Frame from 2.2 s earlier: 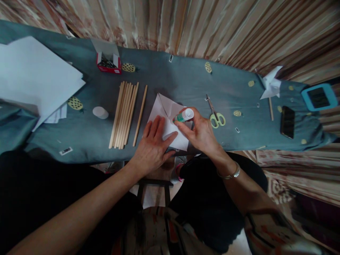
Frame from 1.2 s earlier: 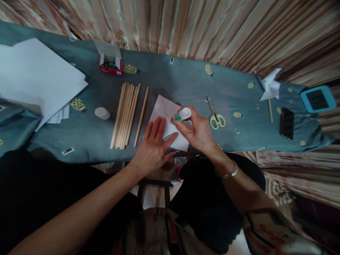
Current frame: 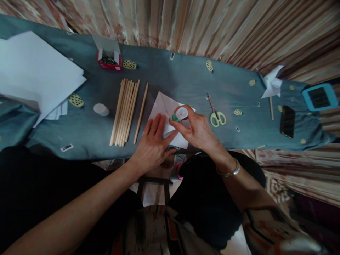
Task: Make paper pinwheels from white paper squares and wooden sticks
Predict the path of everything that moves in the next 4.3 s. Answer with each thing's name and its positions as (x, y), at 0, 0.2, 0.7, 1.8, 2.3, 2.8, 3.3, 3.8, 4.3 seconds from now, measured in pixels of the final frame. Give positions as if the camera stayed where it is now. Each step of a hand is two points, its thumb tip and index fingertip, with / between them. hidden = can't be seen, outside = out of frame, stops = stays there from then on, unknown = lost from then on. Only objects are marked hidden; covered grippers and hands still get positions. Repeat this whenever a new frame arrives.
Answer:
green and white glue stick: (178, 115) (180, 116) (210, 99) (170, 97) (157, 108) (154, 111) (149, 118) (143, 117) (147, 120)
white glue stick cap: (101, 109) (101, 109) (101, 109) (103, 103) (122, 104) (127, 108) (132, 116) (125, 112) (130, 115)
left hand: (174, 150)/(179, 129) (174, 150)/(178, 130) (172, 150)/(178, 131) (107, 108)/(103, 94) (127, 114)/(120, 97) (129, 116)/(123, 101) (137, 122)/(132, 109) (134, 118)/(129, 105) (140, 120)/(139, 113)
right hand: (171, 122)/(174, 117) (172, 123)/(175, 118) (202, 102)/(201, 98) (175, 102)/(172, 93) (164, 108)/(158, 101) (159, 112)/(155, 107) (153, 117)/(152, 112) (150, 113)/(146, 111) (153, 116)/(147, 118)

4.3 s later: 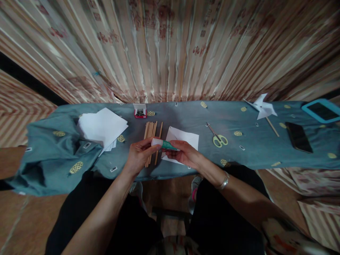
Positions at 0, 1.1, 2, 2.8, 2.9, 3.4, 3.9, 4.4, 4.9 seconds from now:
green and white glue stick: (166, 145) (129, 144) (134, 143) stops
white glue stick cap: (157, 143) (132, 136) (139, 136) stops
left hand: (163, 145)/(161, 142) (134, 140)/(131, 135) (182, 163)/(182, 159) (182, 162)/(182, 162) (182, 162)/(182, 162) (182, 162)/(185, 158) stops
right hand: (169, 142)/(166, 144) (191, 142)/(187, 142) (193, 150)/(187, 149) (188, 154)/(188, 152) (188, 153)/(189, 153) (186, 151)/(186, 152) stops

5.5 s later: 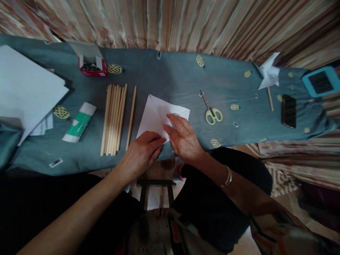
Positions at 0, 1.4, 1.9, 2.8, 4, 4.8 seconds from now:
white paper square with diagonal cuts: (163, 123) (172, 128) (173, 130) (167, 125) stops
left hand: (162, 146)/(167, 142) (151, 134)/(159, 132) (172, 157)/(173, 154) (163, 148)/(166, 147) (164, 148)/(168, 140) (164, 147)/(168, 141)
right hand: (168, 133)/(162, 128) (189, 122)/(187, 115) (193, 128)/(193, 122) (181, 144)/(175, 143) (172, 131)/(171, 132) (172, 130)/(163, 126)

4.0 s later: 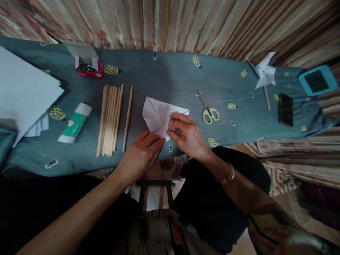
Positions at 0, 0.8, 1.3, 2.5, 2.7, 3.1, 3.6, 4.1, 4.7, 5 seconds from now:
white paper square with diagonal cuts: (162, 123) (162, 123) (162, 124) (166, 126) (166, 125) (167, 125) (167, 130) stops
left hand: (161, 148)/(165, 140) (161, 147)/(165, 141) (161, 147)/(166, 141) (149, 132)/(155, 130) (167, 151)/(167, 146) (161, 149)/(162, 150) (158, 153)/(160, 152) (163, 155)/(171, 146) stops
right hand: (169, 131)/(168, 132) (168, 130)/(160, 126) (167, 135)/(158, 128) (185, 134)/(184, 120) (194, 127)/(193, 125) (194, 125)/(190, 125) (181, 149)/(179, 148) (172, 137)/(172, 138) (171, 135)/(171, 135) (171, 135)/(170, 135)

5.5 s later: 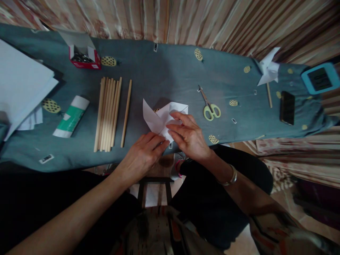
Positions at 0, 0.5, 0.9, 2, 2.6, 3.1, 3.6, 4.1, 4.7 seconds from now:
left hand: (163, 150)/(169, 144) (164, 150)/(169, 144) (165, 149)/(168, 144) (163, 148)/(167, 145) (148, 127)/(155, 122) (166, 149)/(167, 146) (156, 148)/(161, 145) (155, 147)/(157, 146) (166, 152)/(174, 142)
right hand: (170, 131)/(163, 128) (169, 133)/(163, 128) (174, 132)/(163, 127) (184, 107)/(180, 102) (190, 132)/(186, 122) (196, 124)/(193, 125) (196, 129)/(187, 125) (187, 145)/(182, 142) (175, 130)/(174, 132)

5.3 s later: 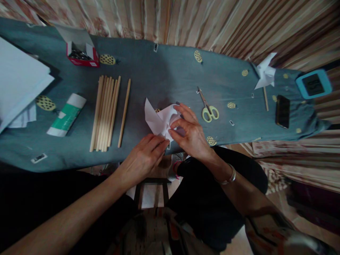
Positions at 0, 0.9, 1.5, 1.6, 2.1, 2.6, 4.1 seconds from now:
right hand: (171, 130)/(170, 130) (171, 130)/(168, 131) (170, 129)/(164, 129) (171, 130)/(163, 129) (173, 132)/(164, 129) (176, 134)/(165, 126) (169, 132)/(160, 128)

